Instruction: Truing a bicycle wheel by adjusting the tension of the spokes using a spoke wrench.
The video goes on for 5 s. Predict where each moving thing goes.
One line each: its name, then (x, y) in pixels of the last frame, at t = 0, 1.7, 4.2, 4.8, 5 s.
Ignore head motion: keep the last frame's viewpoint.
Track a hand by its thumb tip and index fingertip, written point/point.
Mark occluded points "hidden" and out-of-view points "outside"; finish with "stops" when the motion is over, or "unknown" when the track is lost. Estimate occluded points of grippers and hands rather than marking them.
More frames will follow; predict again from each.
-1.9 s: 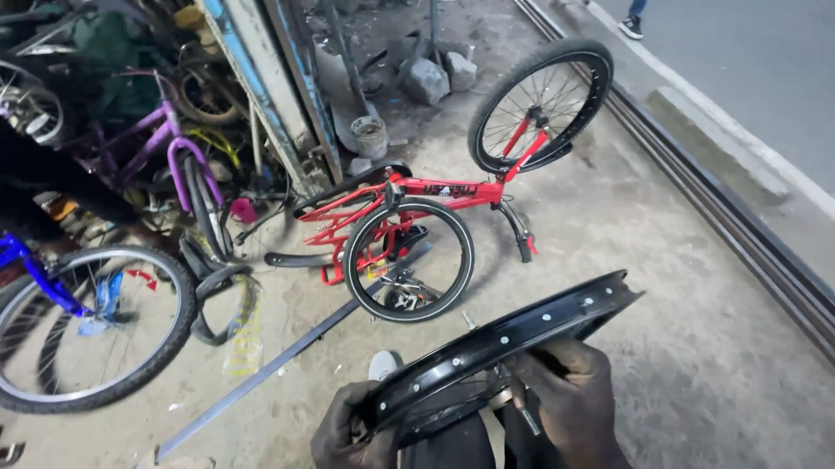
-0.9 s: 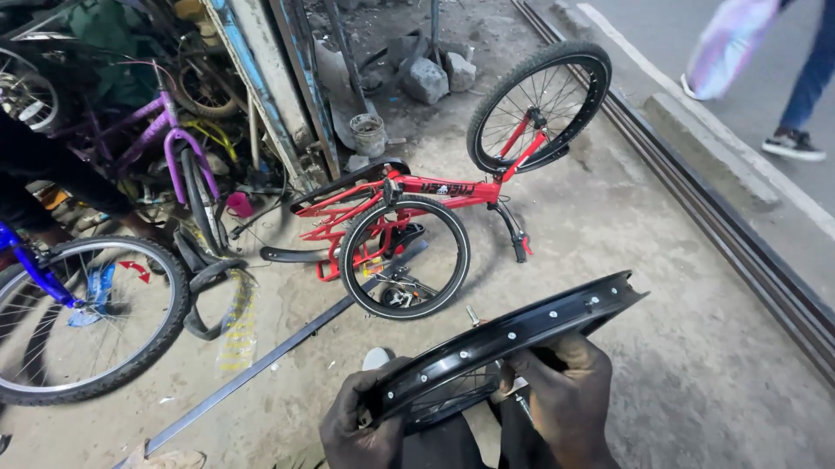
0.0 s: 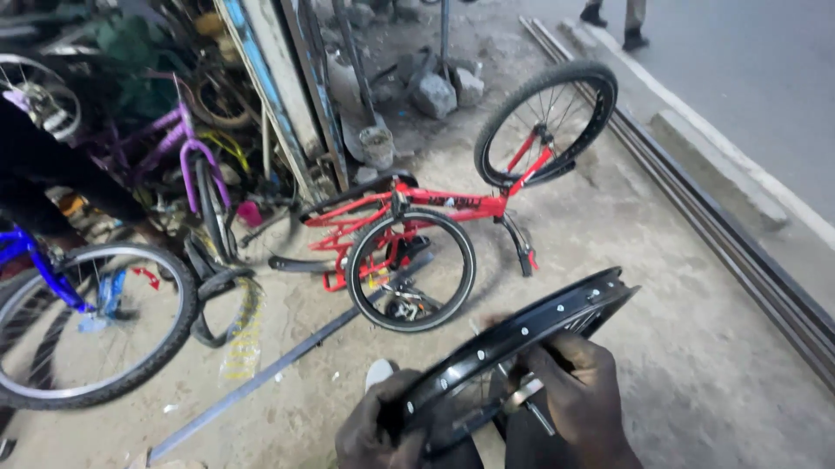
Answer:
black spoked bicycle wheel without tire: (502, 365) (556, 343) (526, 336) (417, 290) (407, 290)
left hand: (421, 428)/(414, 388) outside/(537, 425) (503, 404)/(458, 353) (402, 255)/(385, 221) (386, 248)/(367, 232)
right hand: (523, 351)/(504, 327) (581, 320)/(600, 334) (573, 252)/(572, 241) (430, 218)/(424, 206) (409, 218)/(403, 215)

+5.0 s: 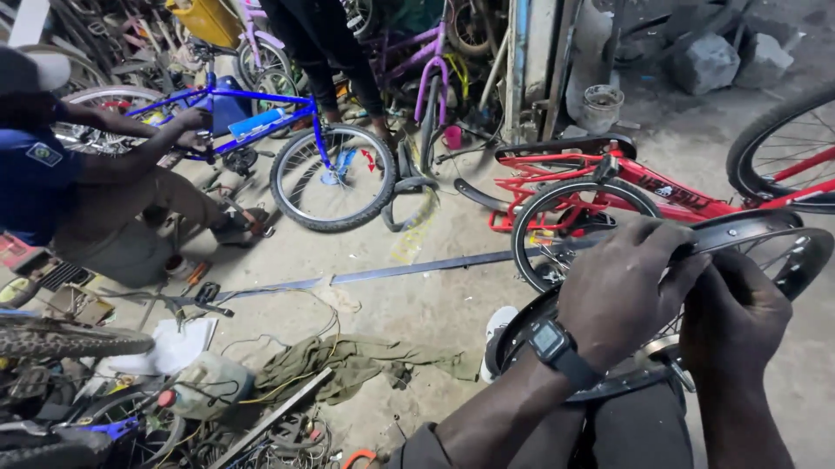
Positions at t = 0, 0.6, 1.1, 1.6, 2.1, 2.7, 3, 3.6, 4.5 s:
black spoked bicycle wheel without tire: (659, 315) (669, 316) (678, 334) (720, 422) (734, 431) (737, 433) (726, 437) (762, 454) outside
left hand: (699, 262)/(687, 239) (691, 261)/(685, 231) (699, 278)/(713, 243) (743, 392)/(754, 305) (754, 410)/(756, 341) (756, 412)/(751, 337) (747, 413)/(740, 337) (807, 443)/(833, 366) outside
right hand: (710, 264)/(704, 256) (704, 259)/(704, 246) (719, 282)/(740, 256) (730, 388)/(729, 364) (739, 411)/(741, 392) (743, 422)/(755, 396) (732, 413)/(728, 391) (788, 446)/(808, 435) outside

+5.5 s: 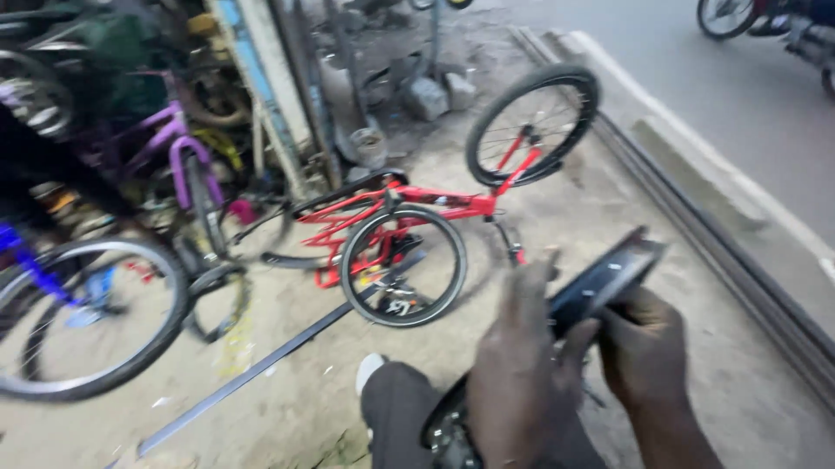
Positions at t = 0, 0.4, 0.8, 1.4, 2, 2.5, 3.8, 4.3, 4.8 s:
black spoked bicycle wheel without tire: (555, 349) (562, 339) (566, 339) (567, 340) (565, 337) (567, 341) (583, 327) (607, 331) (633, 332)
left hand: (590, 331)/(552, 251) (592, 332)/(563, 254) (590, 331)/(561, 256) (589, 333)/(562, 260) (587, 336)/(561, 262) (587, 331)/(558, 263) (611, 385)/(568, 306) unknown
right hand: (604, 316)/(594, 300) (611, 318)/(597, 298) (617, 317)/(604, 294) (621, 318)/(606, 311) (613, 319)/(608, 293) (611, 321)/(597, 308) (601, 296)/(602, 275) (642, 285)/(620, 271) (659, 309)/(660, 291)

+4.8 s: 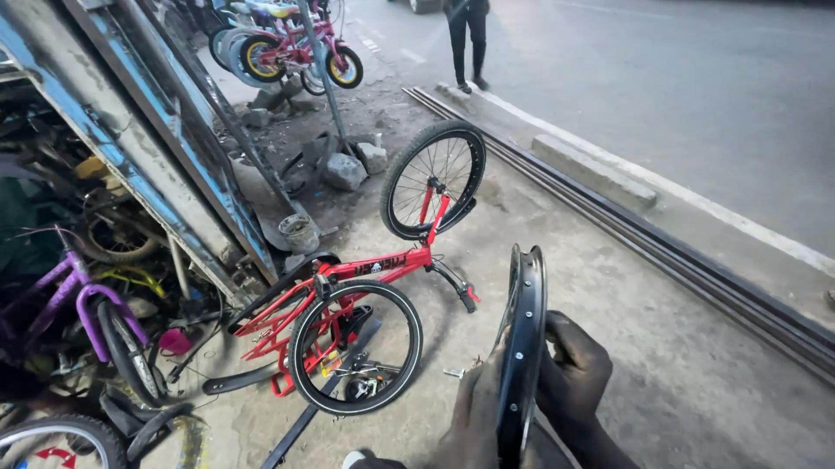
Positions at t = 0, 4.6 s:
black spoked bicycle wheel without tire: (518, 365) (464, 367)
left hand: (524, 442)/(502, 358) (450, 462)/(447, 376)
right hand: (529, 338)/(529, 319) (669, 335)/(678, 374)

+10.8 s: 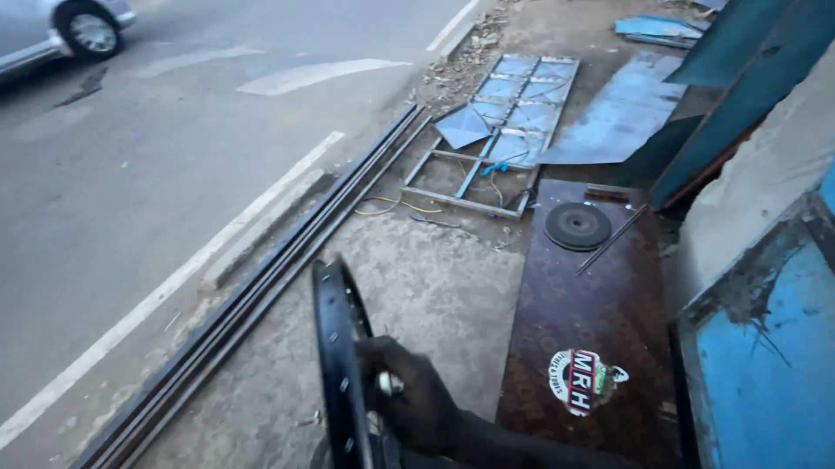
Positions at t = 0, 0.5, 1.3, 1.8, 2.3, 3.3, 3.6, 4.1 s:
black spoked bicycle wheel without tire: (350, 384) (290, 458) outside outside outside outside outside outside
right hand: (357, 398)/(350, 380) (279, 426)/(259, 416) outside outside outside outside/(325, 427) outside/(318, 422) outside

